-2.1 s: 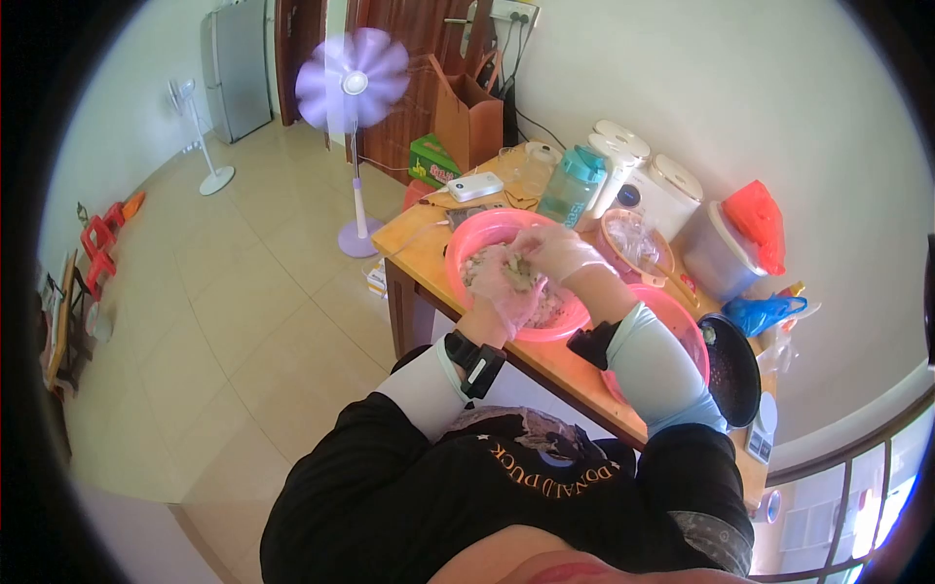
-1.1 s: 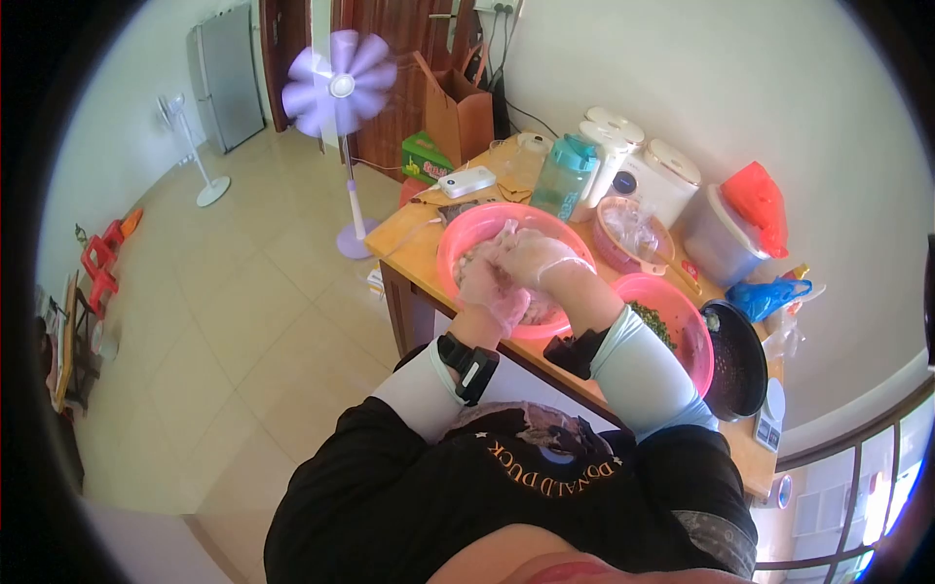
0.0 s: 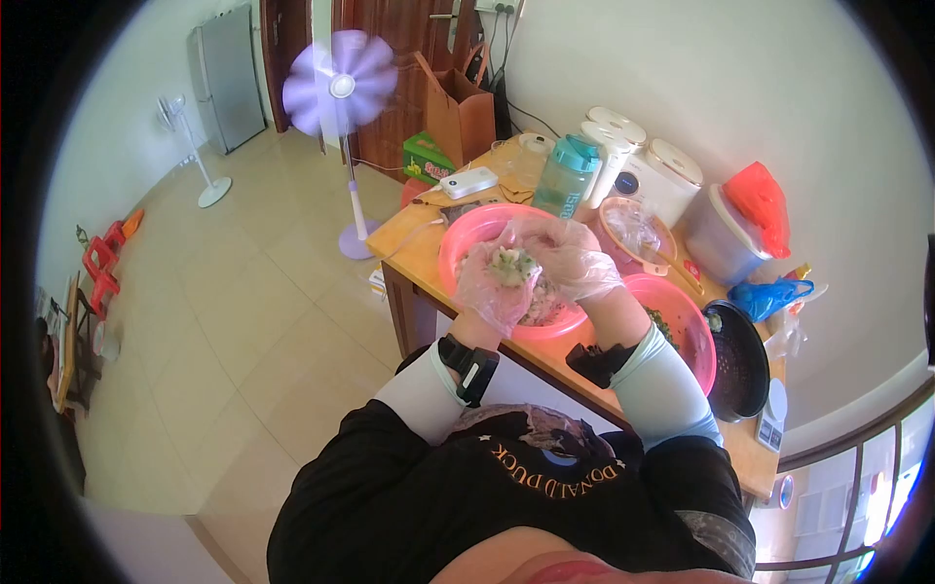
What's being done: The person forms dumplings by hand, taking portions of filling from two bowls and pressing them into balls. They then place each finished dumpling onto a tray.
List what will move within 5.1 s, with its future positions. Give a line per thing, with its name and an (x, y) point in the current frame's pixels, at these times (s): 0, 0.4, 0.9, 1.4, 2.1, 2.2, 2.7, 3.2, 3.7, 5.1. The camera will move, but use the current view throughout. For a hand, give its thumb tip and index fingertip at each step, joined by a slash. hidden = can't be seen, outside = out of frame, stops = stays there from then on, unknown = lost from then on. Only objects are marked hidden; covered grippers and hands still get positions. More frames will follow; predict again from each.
pale green-flecked dumpling: (511, 266) (504, 270) (503, 272) (506, 263) (507, 264) (508, 263) (512, 262) (507, 263) (508, 262) (654, 332)
left hand: (491, 242)/(509, 235) (495, 244)/(511, 239) (497, 250)/(506, 245) (478, 242)/(509, 229) (467, 249)/(508, 228) (470, 246)/(511, 227) (486, 243)/(512, 228) (480, 243)/(514, 224) (486, 241)/(513, 231) (654, 308)/(667, 305)
right hand: (521, 249)/(512, 242) (507, 271)/(510, 261) (488, 254)/(502, 276) (511, 220)/(511, 238) (518, 213)/(520, 229) (518, 204)/(518, 222) (528, 214)/(531, 236) (528, 246)/(532, 254) (665, 329)/(658, 311) (681, 331)/(678, 329)

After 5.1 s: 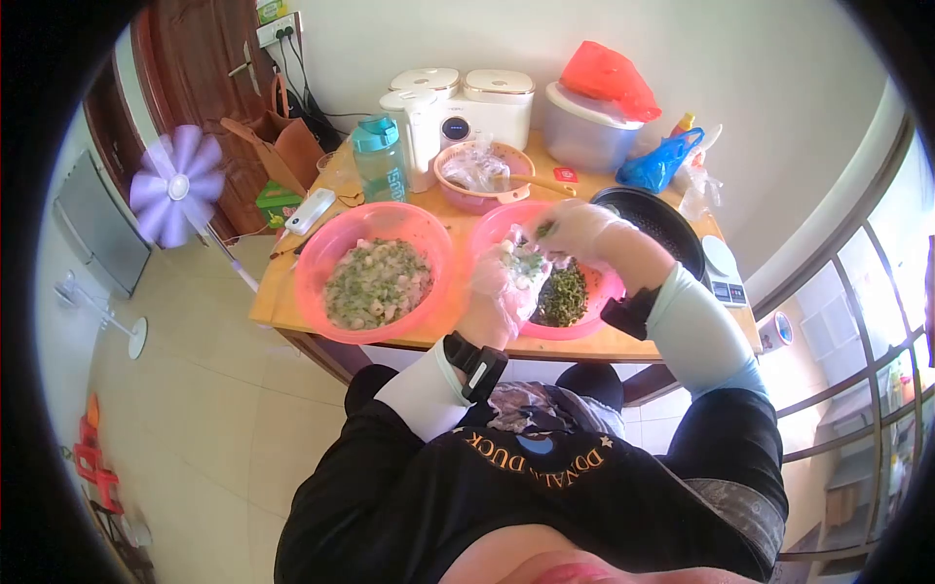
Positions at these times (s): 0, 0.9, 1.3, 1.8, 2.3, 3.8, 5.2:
pinch of chopped greens: (545, 229) (516, 252) (515, 257) (519, 262) hidden (513, 256) (520, 245)
right hand: (545, 248)/(544, 247) (564, 235)/(560, 234) (530, 267)/(519, 240) (532, 261)/(523, 253) (517, 277)/(508, 255) (527, 258)/(522, 251) (527, 255)/(524, 235)

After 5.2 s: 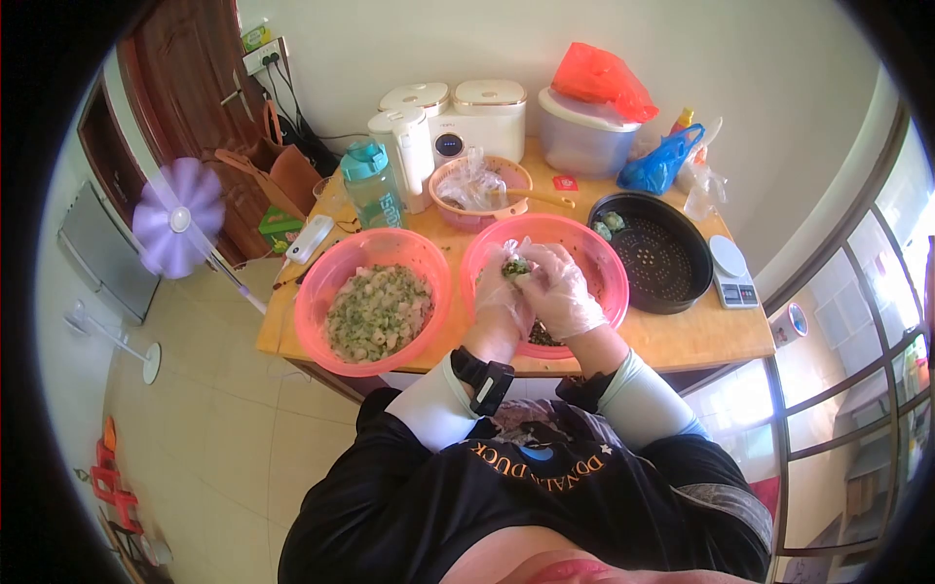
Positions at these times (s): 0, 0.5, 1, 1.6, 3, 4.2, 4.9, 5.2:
pale green-flecked dumpling: (516, 270) (520, 277) (512, 276) (519, 282) (515, 278) (563, 253) (567, 262) (547, 248)
left hand: (502, 247)/(520, 246) (498, 250)/(521, 247) (495, 248)/(512, 248) (503, 246)/(516, 252) (498, 253)/(520, 248) (533, 217)/(548, 230) (587, 271)/(594, 258) (569, 248)/(571, 237)
right hand: (523, 279)/(519, 258) (521, 281)/(515, 263) (520, 283)/(512, 274) (532, 276)/(521, 270) (515, 291)/(504, 265) (583, 229)/(574, 226) (597, 236)/(567, 231) (601, 214)/(540, 223)

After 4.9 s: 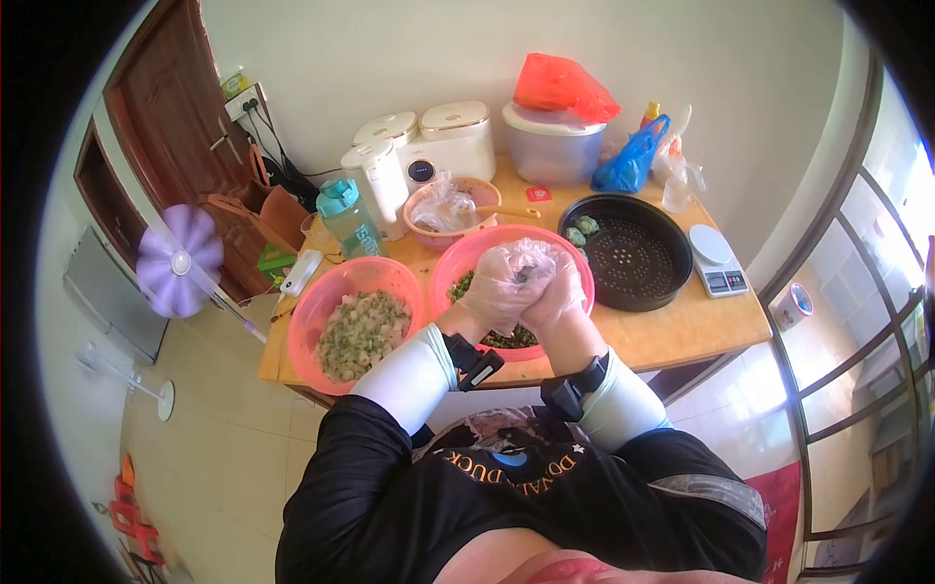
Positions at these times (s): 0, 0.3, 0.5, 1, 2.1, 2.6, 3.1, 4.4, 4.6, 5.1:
pale green-flecked dumpling: (524, 272) (502, 260) (480, 256) (463, 267) (469, 277) (464, 275) hidden (519, 275) (516, 279) (476, 295)
left hand: (542, 277)/(548, 264) (524, 258)/(525, 247) (469, 230)/(478, 225) (449, 238)/(474, 228) (463, 245)/(474, 242) (448, 244)/(465, 245) (449, 245)/(471, 242) (482, 249)/(500, 233) (508, 255)/(519, 237) (449, 266)/(488, 249)
right hand: (556, 242)/(522, 241) (552, 220)/(492, 237) (526, 215)/(484, 224) (463, 271)/(456, 255) (466, 269)/(468, 271) (466, 276)/(464, 274) (453, 275)/(448, 246) (533, 245)/(508, 244) (523, 249)/(507, 246) (465, 272)/(460, 270)

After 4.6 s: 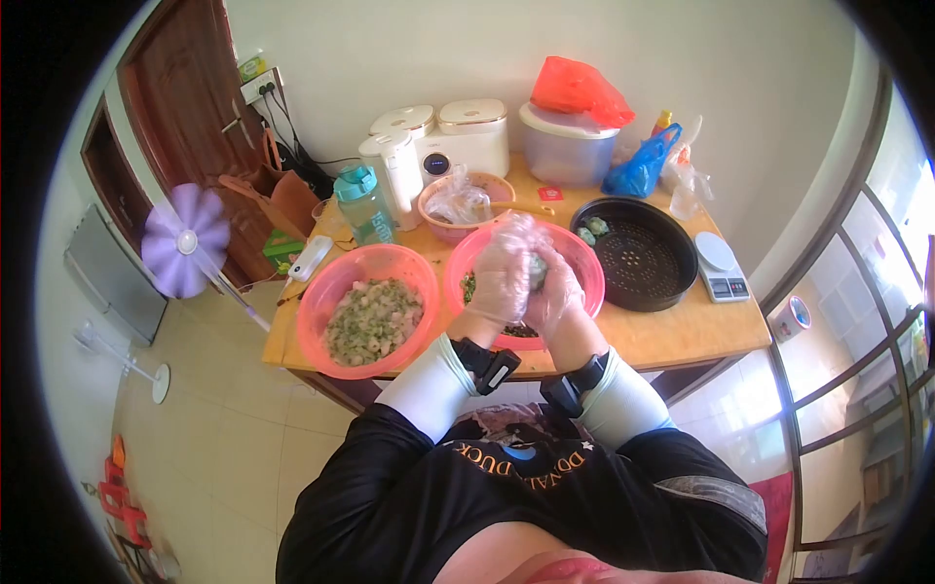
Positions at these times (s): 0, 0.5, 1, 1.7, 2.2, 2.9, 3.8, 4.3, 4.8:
pale green-flecked dumpling: (533, 272) (495, 284) (488, 276) hidden hidden hidden hidden hidden hidden
left hand: (529, 246)/(539, 230) (468, 256)/(507, 240) (462, 257)/(488, 243) (480, 256)/(519, 247) (474, 243)/(528, 239) (482, 257)/(521, 254) (543, 286)/(556, 269) (533, 254)/(570, 255) (505, 251)/(556, 254)
right hand: (540, 243)/(524, 239) (487, 260)/(481, 259) (511, 243)/(503, 224) (501, 285)/(492, 273) (501, 260)/(499, 261) (501, 273)/(500, 266) (503, 284)/(503, 277) (496, 284)/(503, 285) (541, 276)/(544, 274)

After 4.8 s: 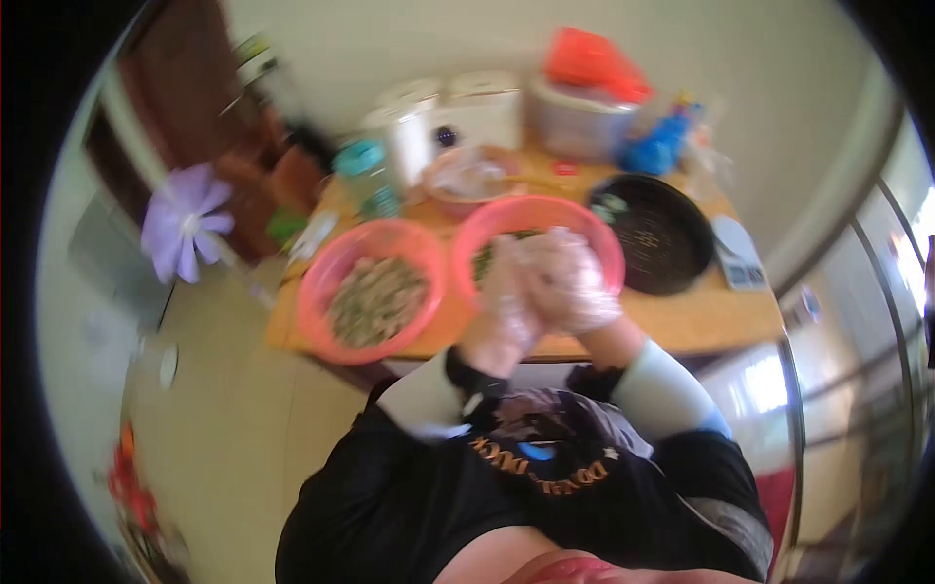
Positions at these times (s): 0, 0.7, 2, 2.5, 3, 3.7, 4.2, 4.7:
pale green-flecked dumpling: hidden hidden (568, 236) (704, 203) (674, 215) (666, 222) (665, 226) (672, 221)
left hand: (515, 233)/(571, 237) (474, 246)/(508, 241) (498, 233)/(554, 245) (479, 225)/(520, 237) (488, 230)/(519, 236) (485, 228)/(512, 234) (477, 232)/(502, 236) (468, 239)/(497, 240)
right hand: (554, 261)/(557, 258) (486, 264)/(486, 261) (553, 267)/(537, 252) (651, 220)/(647, 217) (636, 267)/(625, 261) (632, 275)/(624, 262) (635, 278)/(642, 271) (667, 258)/(669, 259)

